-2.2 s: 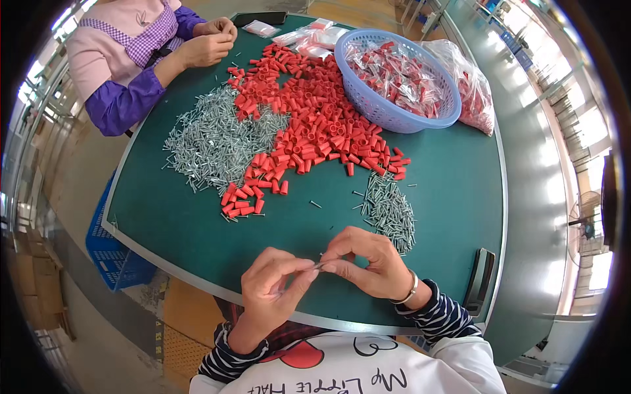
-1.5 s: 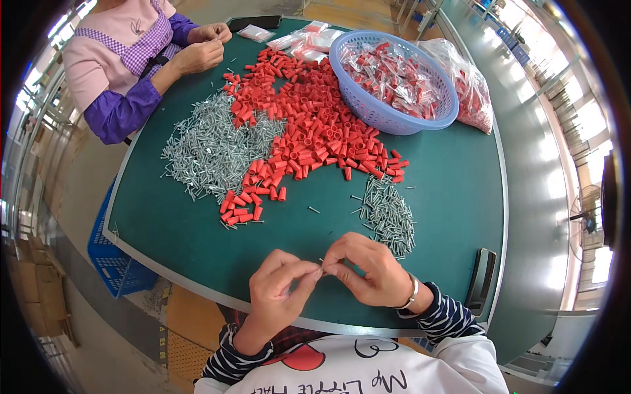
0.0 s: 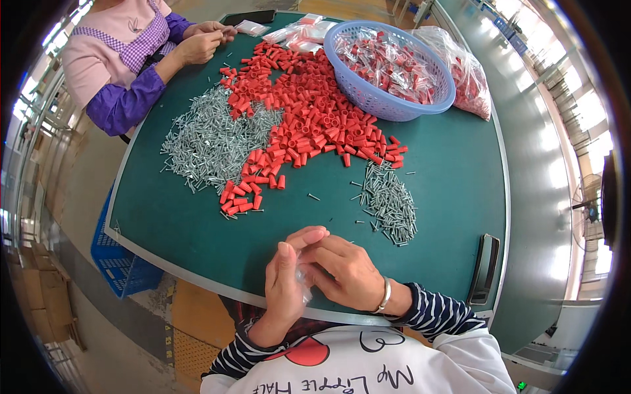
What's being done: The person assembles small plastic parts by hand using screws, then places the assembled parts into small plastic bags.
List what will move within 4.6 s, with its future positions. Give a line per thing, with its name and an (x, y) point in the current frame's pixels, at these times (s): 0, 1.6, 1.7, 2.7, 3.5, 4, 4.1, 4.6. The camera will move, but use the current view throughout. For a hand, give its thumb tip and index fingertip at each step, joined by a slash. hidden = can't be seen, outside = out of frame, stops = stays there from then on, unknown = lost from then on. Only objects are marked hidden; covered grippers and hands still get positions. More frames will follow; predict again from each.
small clear plastic bag: (302, 276) (313, 255) (313, 255) (316, 251) (333, 275) (335, 276) stops
bunch of empty clear bags: (304, 289) (283, 280) (282, 280) (289, 276) (307, 281) (318, 284) stops
pinch of silver screws: hidden hidden hidden hidden hidden hidden (407, 234) (375, 232)
left hand: (278, 246)/(317, 233) (314, 263)/(302, 265) (314, 264)/(302, 266) (306, 264)/(302, 266) (335, 288)/(341, 264) (343, 281)/(339, 263) (346, 281)/(341, 263) (350, 279)/(340, 260)
right hand: (308, 271)/(303, 257) (332, 259)/(329, 247) (330, 262)/(327, 252) (328, 265)/(333, 258) (349, 295)/(337, 281) (405, 246)/(405, 235) (408, 240)/(411, 231) (380, 236)/(380, 228)

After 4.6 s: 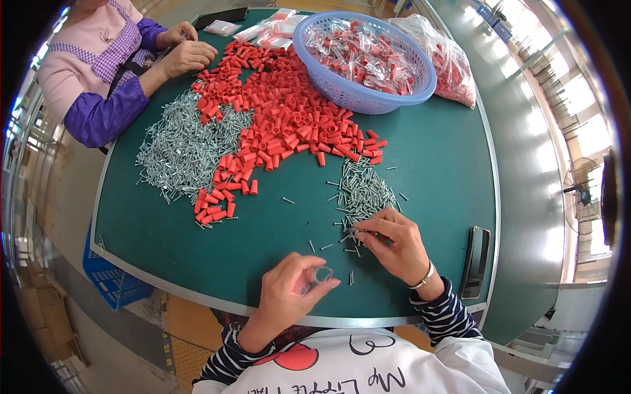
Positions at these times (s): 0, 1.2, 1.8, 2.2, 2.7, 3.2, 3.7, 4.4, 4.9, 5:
small clear plastic bag: (319, 277) (317, 275) (308, 292) (247, 291) (268, 276) (261, 269) (259, 260) (263, 260) stops
bunch of empty clear bags: (304, 287) hidden (294, 299) (221, 288) hidden hidden hidden hidden hidden hidden
pinch of silver screws: (356, 232) (326, 274) hidden hidden hidden hidden hidden hidden hidden hidden
silver screw: (312, 246) (312, 246) (312, 246) (316, 244) (276, 265) hidden hidden hidden hidden hidden
pair of red plastic caps: (249, 187) (249, 187) (249, 187) (249, 187) (249, 187) (249, 187) (260, 222) hidden hidden hidden
left hand: (333, 282)/(321, 263) (334, 278)/(320, 263) (330, 293)/(308, 278) (245, 311)/(231, 271) (290, 281)/(265, 262) (289, 269)/(256, 258) (289, 255)/(254, 250) (281, 254)/(256, 249) (287, 257)/(255, 250) (286, 260)/(257, 247)
right hand: (362, 236)/(361, 227) (334, 281)/(323, 268) (327, 255)/(327, 241) (320, 252)/(319, 241) (292, 272)/(290, 261) (263, 214)/(253, 198) (274, 223)/(263, 220) (279, 269)/(265, 257) (279, 277)/(266, 260) (276, 277)/(268, 262)

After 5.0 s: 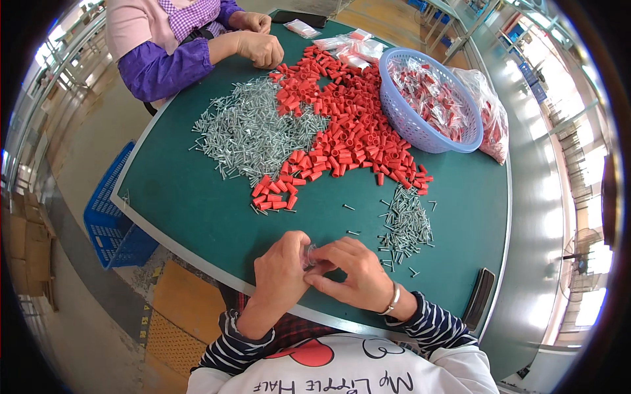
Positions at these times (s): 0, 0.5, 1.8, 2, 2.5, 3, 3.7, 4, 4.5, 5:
small clear plastic bag: (310, 257) (325, 261) (374, 210) hidden hidden hidden hidden hidden hidden hidden
small clear plastic bag: hidden hidden hidden hidden (310, 270) (326, 260) (331, 262) (320, 253) (327, 254) (320, 253)
bunch of empty clear bags: hidden hidden hidden (298, 271) (312, 285) (297, 265) (287, 277) (290, 280) stops
left hand: (325, 262)/(303, 244) (319, 270)/(317, 259) (319, 249)/(317, 243) (292, 231)/(313, 227) (289, 240)/(324, 232) (312, 247)/(320, 238) (322, 263)/(319, 254) (325, 266)/(312, 268) (324, 272)/(321, 267) (315, 271)/(313, 268)
right hand: (318, 275)/(315, 260) (339, 271)/(334, 262) (400, 201)/(399, 196) (439, 150)/(441, 141) (314, 267)/(316, 253) (333, 250)/(336, 242) (338, 254)/(338, 246) (342, 262)/(340, 252) (338, 268)/(339, 263) (333, 269)/(333, 264)

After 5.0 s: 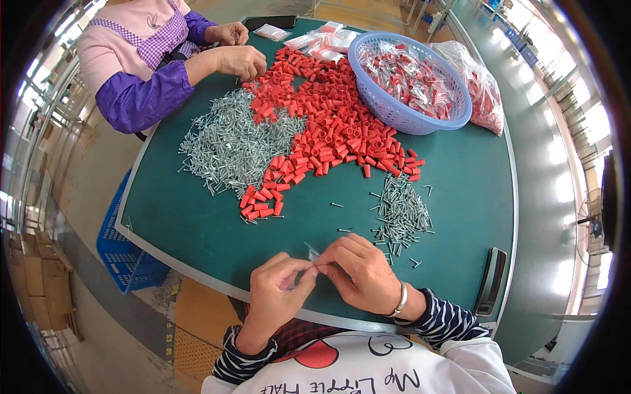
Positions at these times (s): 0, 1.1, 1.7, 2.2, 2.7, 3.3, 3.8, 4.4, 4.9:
small clear plastic bag: (313, 255) (342, 288) (347, 293) (345, 287) (344, 281) (343, 277) (328, 257) stops
bunch of empty clear bags: (290, 283) hidden hidden (326, 293) hidden hidden hidden hidden hidden
pinch of silver screws: hidden hidden hidden hidden (387, 253) (352, 273) hidden hidden hidden
pair of red plastic caps: hidden hidden hidden hidden hidden hidden (380, 168) (360, 196) (335, 249)
red plastic cap: hidden hidden hidden hidden hidden hidden hidden (309, 222) (285, 220)
left hand: (311, 273)/(308, 270) (344, 298)/(349, 274) (362, 301)/(362, 282) (354, 296)/(348, 275) (353, 290)/(345, 268) (353, 284)/(346, 262) (341, 263)/(330, 246) (339, 260)/(327, 240) (338, 261)/(327, 241)
right hand: (327, 269)/(326, 265) (355, 305)/(344, 291) (372, 305)/(358, 291) (408, 259)/(399, 250) (393, 255)/(395, 251) (356, 283)/(352, 271) (372, 174)/(375, 158) (359, 200)/(356, 189) (340, 259)/(340, 243)

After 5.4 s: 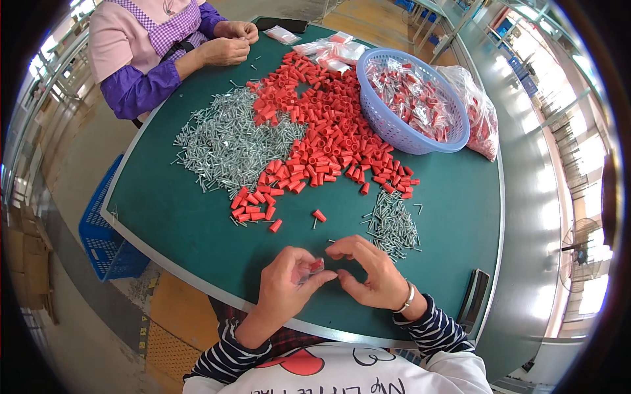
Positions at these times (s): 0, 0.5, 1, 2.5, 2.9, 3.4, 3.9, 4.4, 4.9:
small clear plastic bag: (311, 268) (325, 269) (328, 272) hidden hidden hidden hidden hidden hidden
small clear plastic bag: hidden hidden hidden (315, 253) (324, 262) (316, 264) (326, 256) (323, 258) (334, 262)
pair of red plastic caps: (315, 265) (323, 271) (329, 275) hidden hidden hidden hidden hidden hidden
left hand: (330, 274)/(311, 261) (324, 275)/(318, 265) (320, 273)/(317, 267) (307, 256)/(315, 236) (315, 263)/(318, 254) (319, 276)/(309, 273) (320, 272)/(316, 268) (310, 264)/(308, 267) (324, 278)/(328, 272)
right hand: (331, 281)/(331, 257) (336, 272)/(334, 264) (336, 271)/(335, 266) (320, 260)/(319, 245) (330, 260)/(331, 244) (332, 272)/(329, 262) (334, 272)/(334, 265) (335, 273)/(329, 263) (340, 283)/(337, 273)

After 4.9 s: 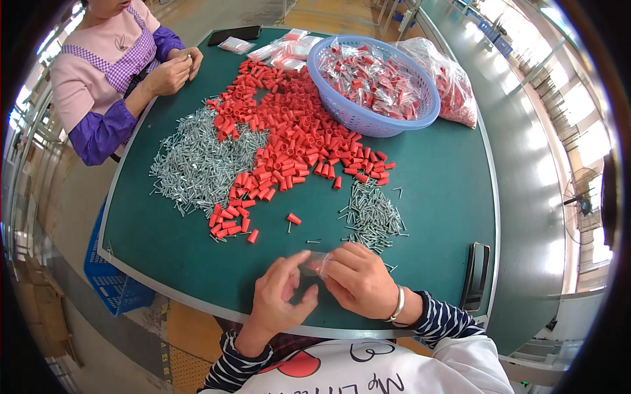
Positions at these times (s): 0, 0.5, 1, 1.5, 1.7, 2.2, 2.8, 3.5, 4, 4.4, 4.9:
small clear plastic bag: (315, 263) (324, 281) (319, 289) (315, 282) (317, 280) (314, 277) (313, 276) (312, 274) (310, 272) stops
red plastic cap: (294, 219) (294, 219) (294, 219) (294, 219) (294, 219) (294, 219) (294, 219) hidden hidden hidden (304, 272)
pinch of silver screws: hidden hidden hidden (360, 236) (358, 232) (351, 242) (328, 268) hidden hidden hidden hidden
red plastic cap: (337, 182) (337, 182) (337, 182) (337, 182) (337, 182) (337, 182) (337, 182) (337, 182) (336, 185) (328, 196) hidden
left hand: (309, 280)/(311, 274) (327, 297)/(327, 269) (324, 294)/(321, 276) (321, 290)/(315, 270) (323, 288)/(315, 267) (321, 286)/(313, 265) (317, 283)/(310, 262) (316, 282)/(306, 262) (317, 278)/(307, 259) (314, 275)/(303, 256) (311, 276)/(301, 258)
right hand: (325, 283)/(319, 274) (340, 300)/(332, 288) (349, 295)/(342, 284) (364, 239)/(366, 235) (364, 240)/(362, 233) (350, 251)/(349, 243) (327, 276)/(322, 265) (295, 227)/(292, 216) (345, 186)/(334, 179) (335, 198)/(333, 190) (327, 257)/(321, 244)

